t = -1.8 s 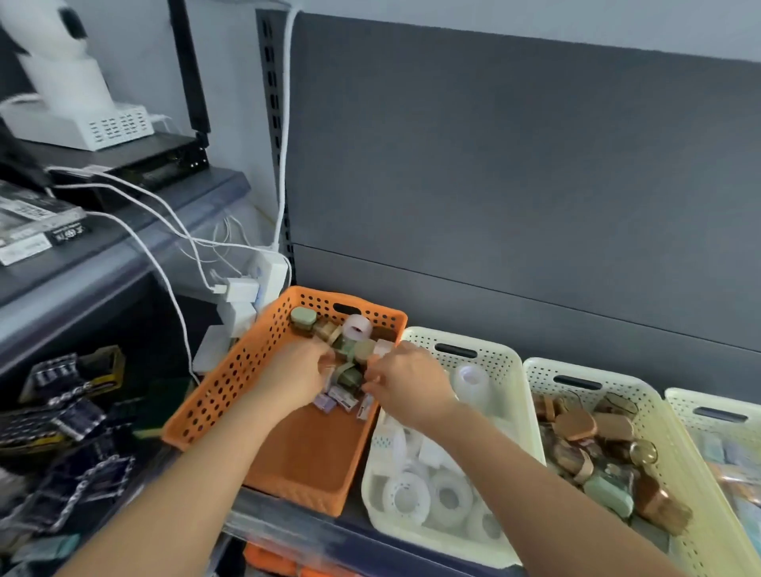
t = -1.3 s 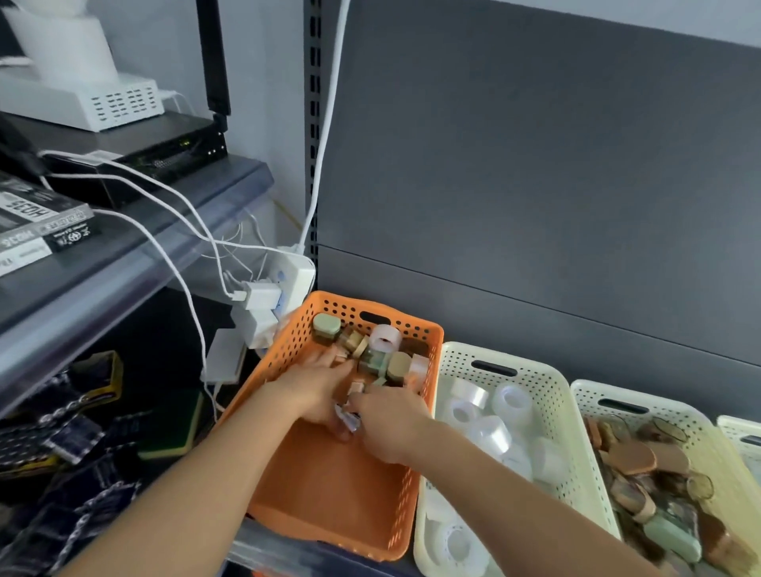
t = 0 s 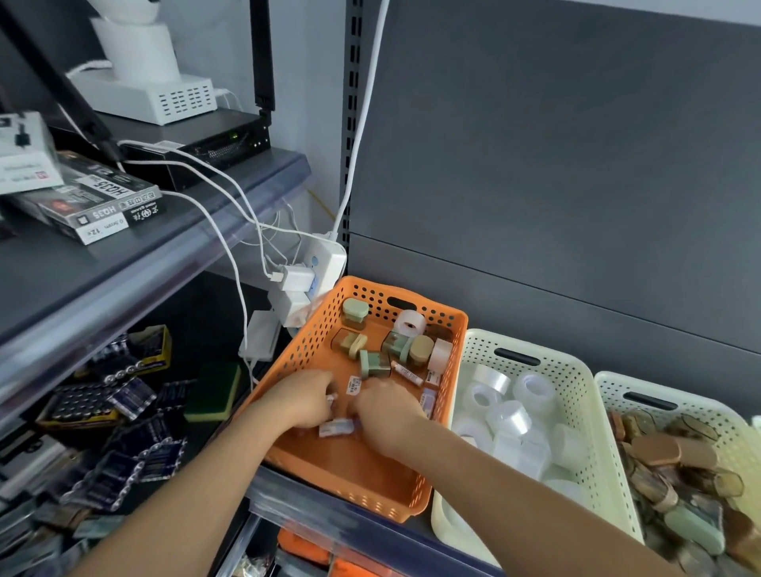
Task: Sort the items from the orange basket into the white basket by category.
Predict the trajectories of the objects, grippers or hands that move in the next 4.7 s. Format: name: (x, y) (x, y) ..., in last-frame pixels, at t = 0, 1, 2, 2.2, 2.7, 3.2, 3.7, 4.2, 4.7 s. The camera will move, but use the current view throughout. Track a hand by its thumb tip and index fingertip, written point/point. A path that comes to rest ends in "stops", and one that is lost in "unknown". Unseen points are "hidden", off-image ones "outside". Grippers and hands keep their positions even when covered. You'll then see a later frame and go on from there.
few small pastel lead cases: (329, 399) (538, 343) outside outside hidden hidden hidden hidden hidden
small lilac lead case: (338, 427) (567, 367) outside outside hidden hidden hidden hidden hidden
tan-lidded sharpener: (350, 343) (350, 343) (350, 343) (350, 343) (350, 343) (354, 341) (359, 339) (363, 337) (579, 346)
green translucent sharpener: (375, 364) (375, 364) (375, 364) (375, 364) (375, 364) (376, 361) (378, 359) (388, 349) (622, 371)
left hand: (324, 403)/(334, 393) (523, 341)/(525, 319) outside outside (749, 442)/(740, 423) (462, 352)/(466, 346) (350, 377)/(370, 328) (359, 347)/(368, 324) (582, 360)/(573, 319)
right hand: (365, 415)/(360, 404) (563, 372)/(580, 374) outside outside outside (503, 370)/(497, 347) (392, 361)/(386, 347) (379, 357)/(391, 343) (594, 375)/(620, 359)

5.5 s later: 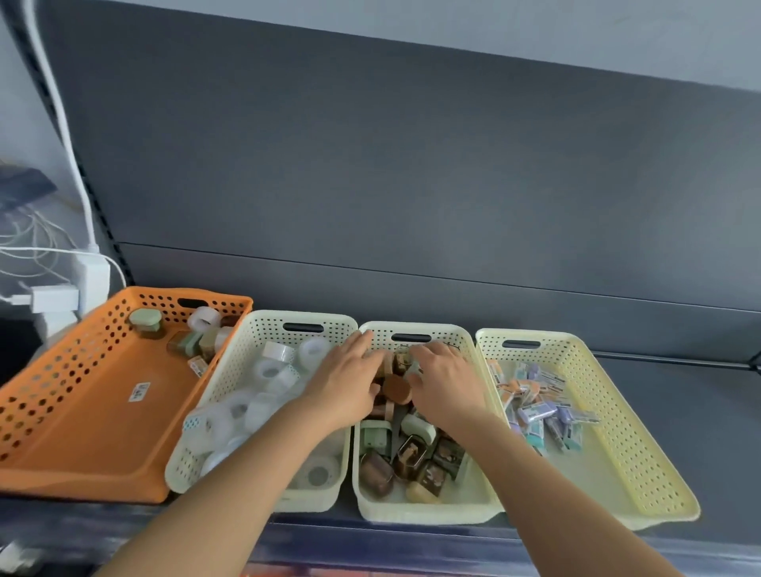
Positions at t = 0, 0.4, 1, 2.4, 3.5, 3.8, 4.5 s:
green-lidded sharpener: (146, 322) (146, 322) hidden (314, 302) hidden hidden hidden
green translucent sharpener: (185, 344) (185, 344) (176, 346) (351, 310) hidden hidden hidden
left hand: (376, 376)/(387, 338) (263, 348)/(271, 325) (121, 344)/(149, 304) (311, 311)/(313, 285) (309, 346)/(308, 336) (197, 344)/(203, 340) (194, 329)/(207, 310)
right hand: (408, 366)/(407, 345) (296, 347)/(296, 332) (176, 351)/(170, 341) (332, 313)/(353, 284) (328, 353)/(332, 348) (217, 341)/(222, 328) (211, 333)/(214, 326)

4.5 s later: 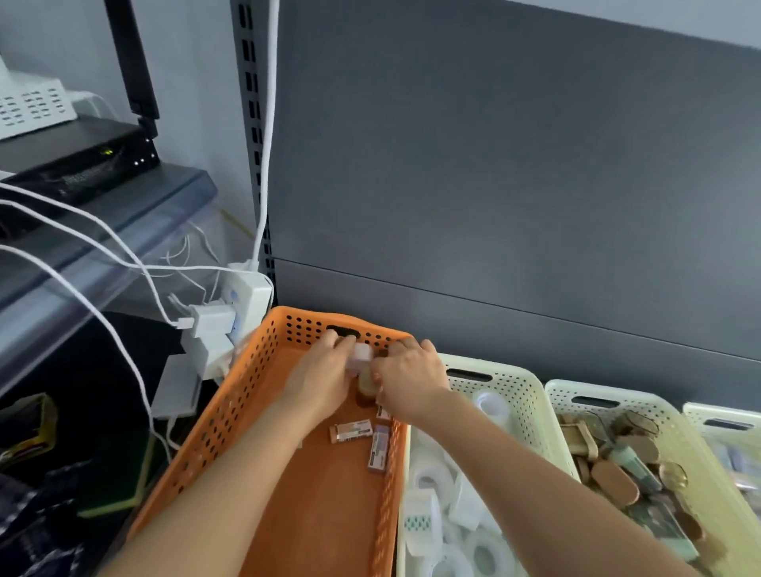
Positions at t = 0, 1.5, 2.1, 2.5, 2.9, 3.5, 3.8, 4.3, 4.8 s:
beige-lidded sharpener: (367, 385) hidden (339, 373) (454, 336) (615, 421) hidden hidden hidden hidden
dark brown sharpener: hidden (392, 371) (369, 371) (494, 354) (672, 427) hidden hidden hidden hidden
left hand: (348, 362)/(358, 339) (364, 381)/(368, 350) (344, 392)/(342, 357) (470, 358)/(451, 322) (617, 431)/(619, 398) (596, 433)/(603, 398) (445, 377)/(450, 365) (386, 444)/(359, 419) (379, 447)/(352, 423)
right hand: (379, 375)/(374, 363) (389, 369)/(387, 359) (378, 364)/(371, 351) (478, 359)/(492, 328) (659, 429)/(681, 409) (633, 423)/(620, 396) (508, 405)/(497, 376) (380, 381)/(357, 375) (389, 395)/(360, 366)

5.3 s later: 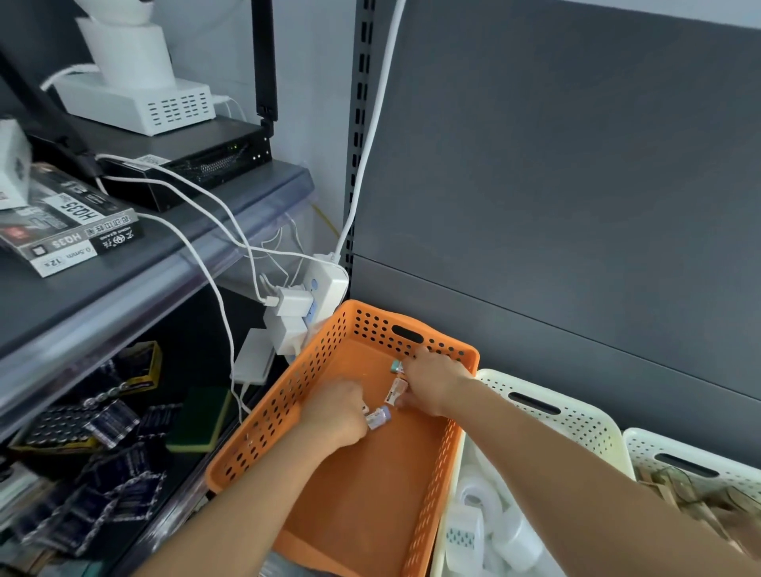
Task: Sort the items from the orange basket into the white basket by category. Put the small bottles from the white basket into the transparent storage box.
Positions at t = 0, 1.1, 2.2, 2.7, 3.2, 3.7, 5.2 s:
orange and purple lead cases: (376, 418) (567, 410) hidden hidden hidden hidden hidden
teal and orange lead cases: (397, 379) (612, 418) hidden hidden hidden hidden hidden
left hand: (361, 420)/(359, 406) (580, 438)/(570, 412) outside outside outside outside outside
right hand: (394, 399)/(406, 366) (588, 425)/(640, 446) outside outside outside outside outside

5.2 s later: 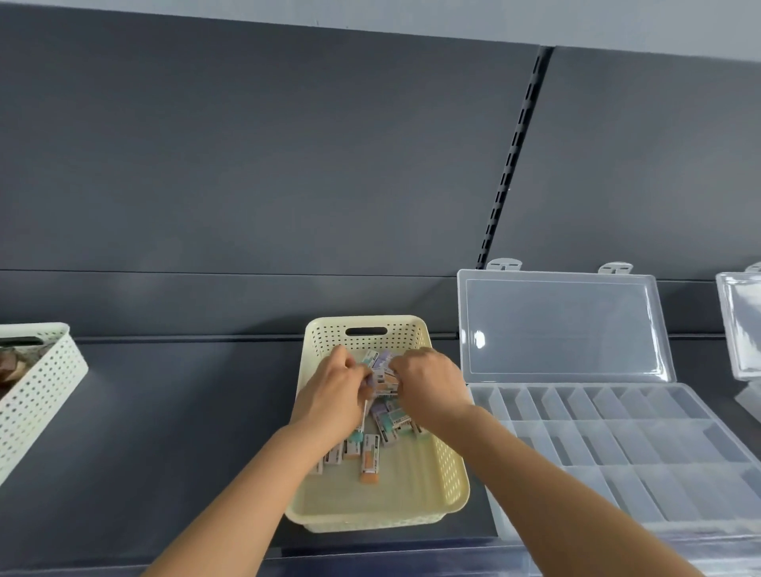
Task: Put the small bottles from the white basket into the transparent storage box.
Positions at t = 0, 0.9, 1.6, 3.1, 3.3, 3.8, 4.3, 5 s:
small purple-capped bottle: (370, 375) (499, 390) (487, 404) hidden hidden hidden (492, 406) (492, 406)
small purple-capped bottle: (386, 371) (544, 393) (536, 404) hidden hidden hidden hidden hidden
small purple-capped bottle: hidden hidden hidden (346, 405) (347, 401) (345, 398) (384, 365) (610, 383)
small purple-capped bottle: hidden hidden hidden hidden hidden (375, 378) (412, 359) (602, 376)
left hand: (368, 382)/(372, 378) (510, 377)/(509, 374) (503, 384)/(494, 384) (339, 393)/(331, 405) (340, 386)/(332, 403) (340, 382)/(331, 402) (376, 353)/(374, 355) (581, 368)/(574, 367)
right hand: (409, 372)/(398, 374) (531, 371)/(520, 372) (515, 387)/(504, 383) (391, 370)/(378, 361) (391, 369)/(382, 368) (376, 386)/(376, 380) (394, 345)/(397, 341) (596, 368)/(585, 363)

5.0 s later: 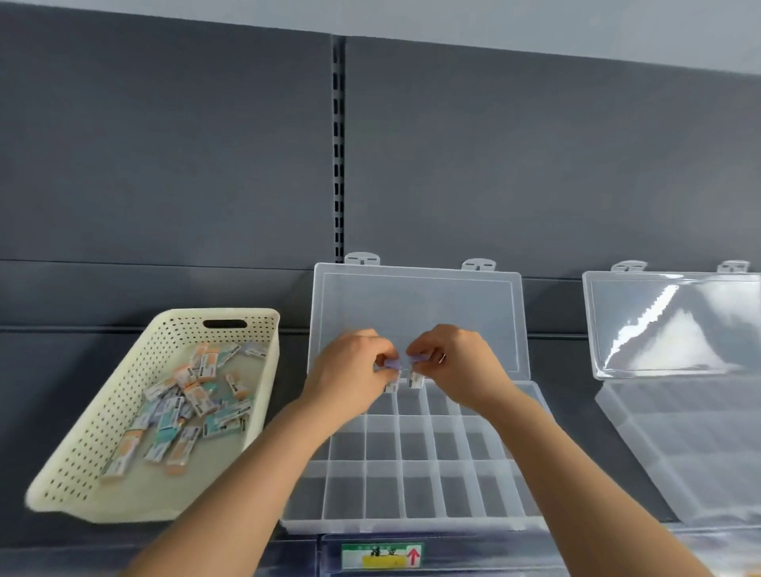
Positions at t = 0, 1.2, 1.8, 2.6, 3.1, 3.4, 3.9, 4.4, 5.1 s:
small purple-capped bottle: (391, 374) (361, 399) (361, 399) (361, 399) (361, 399) (361, 399) hidden hidden hidden
small purple-capped bottle: (417, 370) (397, 401) stops
small purple-capped bottle: hidden hidden hidden (178, 380) (278, 345) (382, 357) (449, 390) (449, 398) (444, 403)
small purple-capped bottle: (253, 350) (253, 350) (235, 350) (214, 351) (314, 335) (418, 350) (483, 389) (486, 402) (477, 405)
left hand: (398, 361)/(395, 360) (376, 374)/(370, 362) (151, 400)/(176, 389) (180, 390)/(193, 371) (275, 341)/(288, 324) (382, 350)/(391, 348) (447, 375)/(451, 375) (452, 385)/(451, 384) (214, 376)/(229, 378)
right hand: (417, 362)/(408, 357) (368, 374)/(369, 357) (248, 356)/(247, 353) (229, 346)/(227, 341) (316, 331)/(312, 325) (417, 347)/(417, 341) (478, 378)/(477, 375) (469, 392)/(466, 379) (273, 384)/(268, 375)

